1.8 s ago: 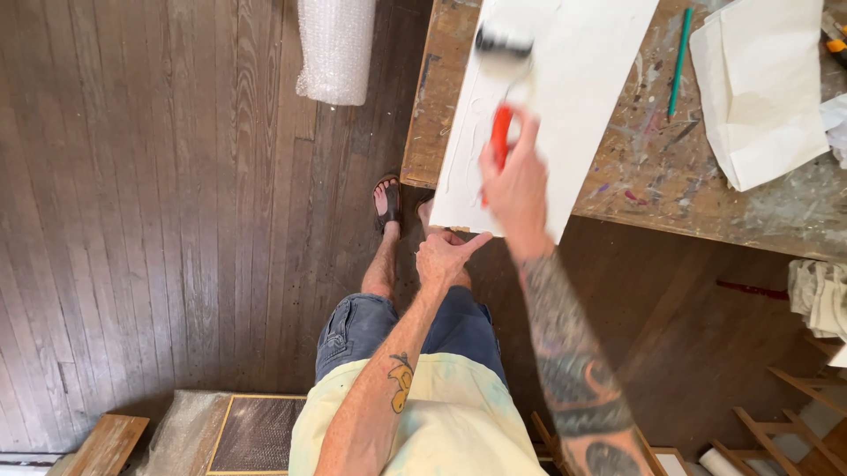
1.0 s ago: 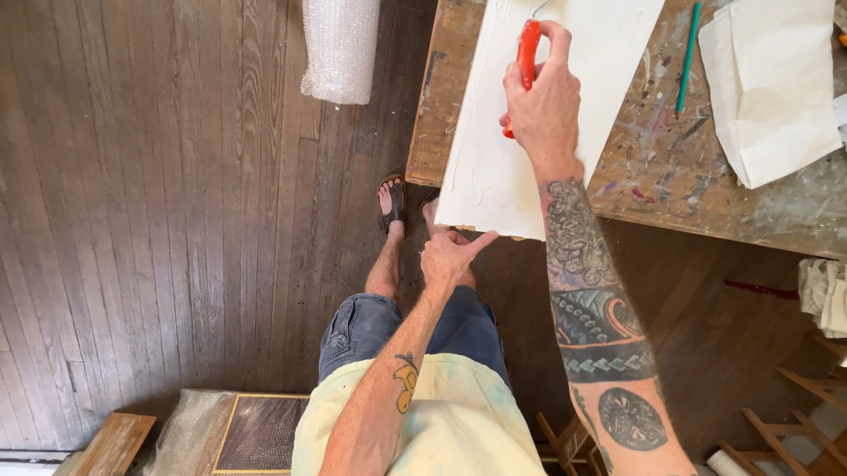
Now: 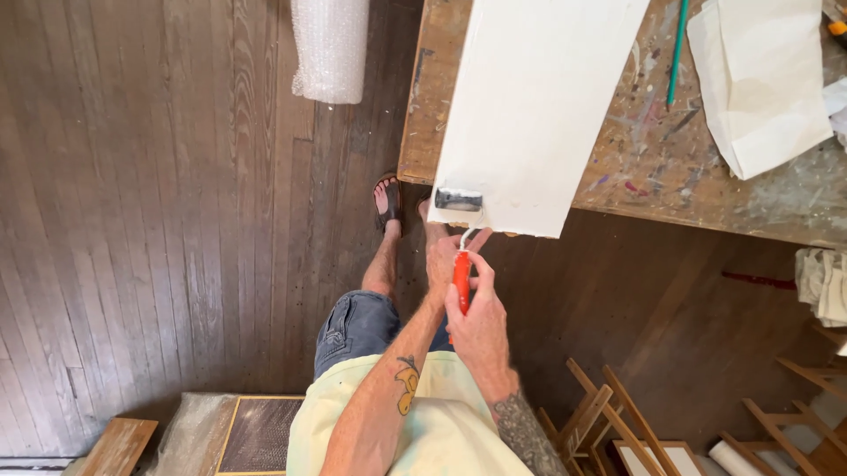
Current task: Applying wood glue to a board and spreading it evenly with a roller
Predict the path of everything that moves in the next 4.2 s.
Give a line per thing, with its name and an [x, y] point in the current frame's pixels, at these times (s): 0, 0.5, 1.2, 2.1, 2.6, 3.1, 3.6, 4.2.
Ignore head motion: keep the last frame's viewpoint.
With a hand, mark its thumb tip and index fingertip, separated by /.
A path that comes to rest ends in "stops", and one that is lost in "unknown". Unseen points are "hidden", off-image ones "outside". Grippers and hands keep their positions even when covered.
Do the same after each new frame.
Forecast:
small roller with red handle: [463, 253] [489, 242] [471, 259] [464, 193] [539, 20] [548, 26] [550, 70] [536, 189]
long white board: [533, 104] [531, 108] [529, 113] [531, 104] [543, 72] [543, 69] [537, 74] [531, 75]
right hand: [452, 289]/[469, 255] [480, 276]/[495, 242] [462, 291]/[477, 260] [452, 227]/[472, 196] [519, 55]/[544, 19] [523, 66]/[550, 28] [528, 101]/[551, 70] [525, 218]/[544, 193]

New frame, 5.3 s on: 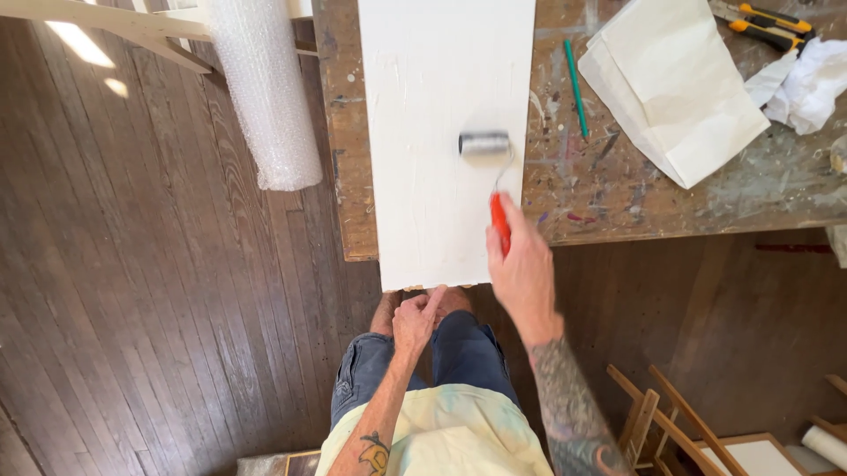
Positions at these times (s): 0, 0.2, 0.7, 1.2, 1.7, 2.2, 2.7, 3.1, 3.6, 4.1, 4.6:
small roller with red handle: [496, 194] [501, 143] [504, 56] [510, 314] [496, 219] [480, 321] [437, 279] [500, 276] [530, 282] [458, 279] [458, 281]
long white board: [446, 135] [449, 130] [451, 127] [449, 139] [444, 160] [450, 173] [455, 159] [454, 170] [443, 181] [443, 182] [439, 191]
left hand: [446, 287]/[443, 310] [447, 287]/[445, 309] [445, 288]/[446, 321] [442, 287]/[444, 315] [443, 285]/[441, 306] [442, 284]/[437, 307] [451, 278]/[451, 276] [447, 278]/[445, 275] [431, 289]/[430, 284] stops
right hand: [493, 224]/[501, 191] [498, 176]/[505, 143] [504, 82]/[503, 62] [512, 348]/[517, 312] [488, 249]/[499, 216] [481, 353]/[487, 318] [475, 295]/[439, 278] [544, 295]/[508, 278] [572, 298]/[537, 284] [497, 288]/[462, 283] [496, 289]/[462, 284]

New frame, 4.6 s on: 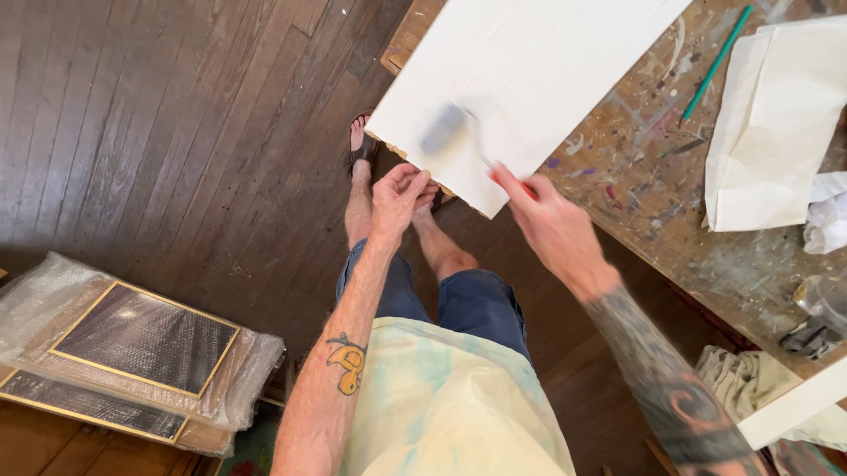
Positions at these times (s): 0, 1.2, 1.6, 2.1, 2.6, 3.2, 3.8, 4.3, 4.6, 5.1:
small roller with red handle: [488, 167] [518, 193] [564, 244] [430, 161] [534, 244] [510, 222] [471, 255] [578, 132] [462, 250] [642, 50]
long white board: [515, 77] [508, 85] [504, 85] [516, 73] [524, 64] [515, 76] [490, 92] [486, 101] [482, 100] [501, 83]
left hand: [426, 173]/[426, 170] [429, 171]/[428, 168] [422, 175]/[423, 171] [417, 185]/[415, 178] [416, 188]/[416, 183] [414, 187]/[414, 183] [400, 200]/[399, 203] [402, 199]/[402, 197] [401, 199]/[402, 198] [404, 202]/[402, 206]
right hand: [516, 201]/[494, 169] [545, 233]/[528, 202] [583, 287]/[573, 255] [458, 196]/[435, 165] [557, 281]/[543, 252] [530, 262]/[515, 230] [443, 291]/[474, 259] [541, 168]/[581, 135] [427, 282]/[463, 253] [616, 74]/[666, 44]

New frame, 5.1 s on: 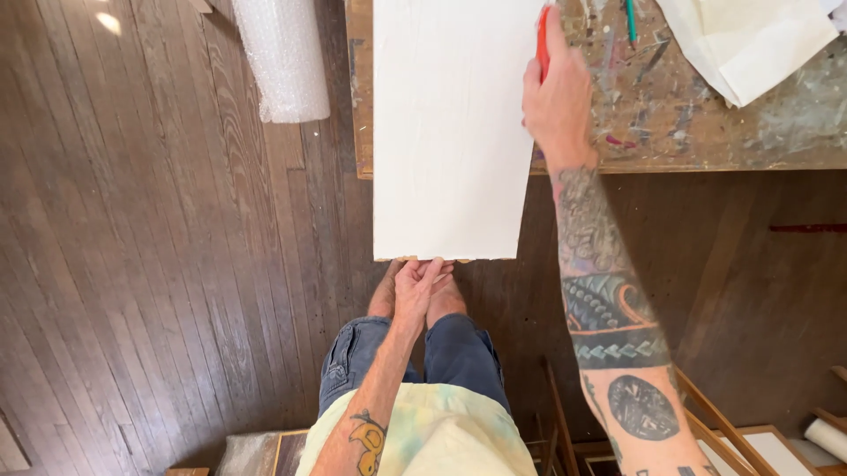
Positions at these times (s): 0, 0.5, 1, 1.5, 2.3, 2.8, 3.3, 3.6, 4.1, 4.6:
small roller with red handle: [544, 26] [496, 273] [516, 28] [457, 275] [436, 281] [446, 43] [418, 260] [395, 280] [390, 229] [409, 82]
long white board: [454, 119] [455, 119] [459, 121] [459, 121] [461, 119] [462, 118] [467, 115] [467, 120] [470, 110] [475, 112]
right hand: [537, 58]/[560, 9] [486, 320]/[499, 276] [502, 60]/[528, 8] [446, 320]/[459, 280] [431, 326]/[438, 281] [440, 83]/[455, 33] [410, 310]/[421, 266] [385, 328]/[396, 283] [381, 274]/[396, 229] [399, 134]/[413, 84]

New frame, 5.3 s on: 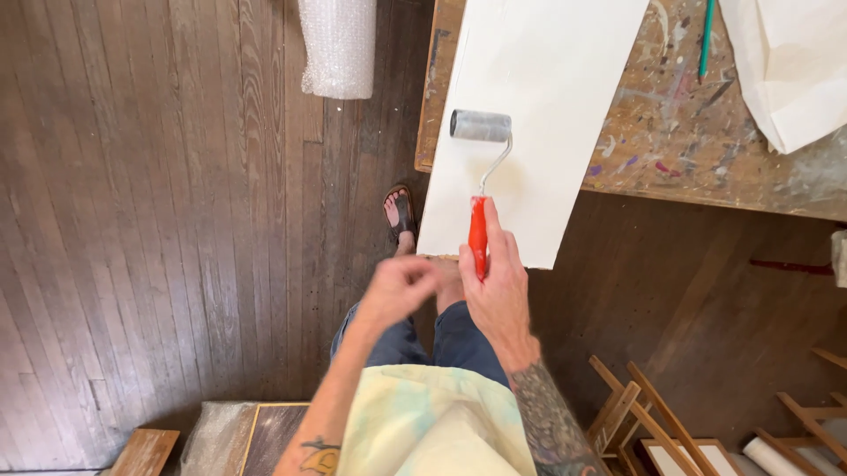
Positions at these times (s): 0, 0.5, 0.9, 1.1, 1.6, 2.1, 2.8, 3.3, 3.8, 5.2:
small roller with red handle: [480, 196] [482, 229] [487, 232] [490, 233] [502, 257] [504, 279] [518, 283] [529, 284] [531, 282] [517, 280]
left hand: [440, 274]/[444, 275] [438, 152]/[441, 153] [454, 163]/[453, 154] [452, 169]/[451, 157] [438, 194]/[432, 176] [432, 220]/[434, 207] [442, 236]/[445, 239] [461, 234]/[458, 218] [467, 232]/[461, 213] [443, 230]/[451, 227]
right hand: [466, 248]/[489, 202] [480, 286]/[496, 239] [477, 293]/[495, 241] [482, 293]/[493, 241] [497, 326]/[521, 271] [502, 348]/[524, 295] [528, 350]/[537, 292] [547, 344]/[534, 296] [549, 340]/[537, 292] [524, 341]/[537, 293]

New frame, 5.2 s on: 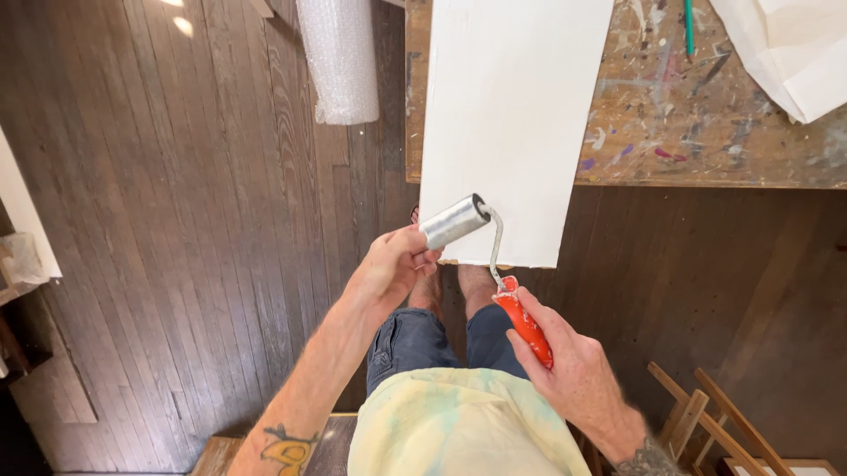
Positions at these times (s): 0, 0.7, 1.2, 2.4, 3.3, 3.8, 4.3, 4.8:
small roller with red handle: [500, 282] [486, 295] [443, 277] [457, 89] [444, 194] [450, 282] [485, 125] [496, 103]
left hand: [427, 238]/[437, 235] [427, 246]/[436, 259] [394, 242]/[398, 236] [413, 256]/[392, 229] [410, 270]/[397, 236] [406, 276]/[397, 236] [418, 278]/[406, 238] [421, 273]/[409, 241]
right hand: [512, 341]/[519, 293] [490, 349]/[496, 303] [430, 312]/[447, 286] [441, 123]/[470, 101] [419, 225]/[452, 203] [438, 317]/[460, 297] [468, 158]/[496, 142] [480, 139]/[500, 120]

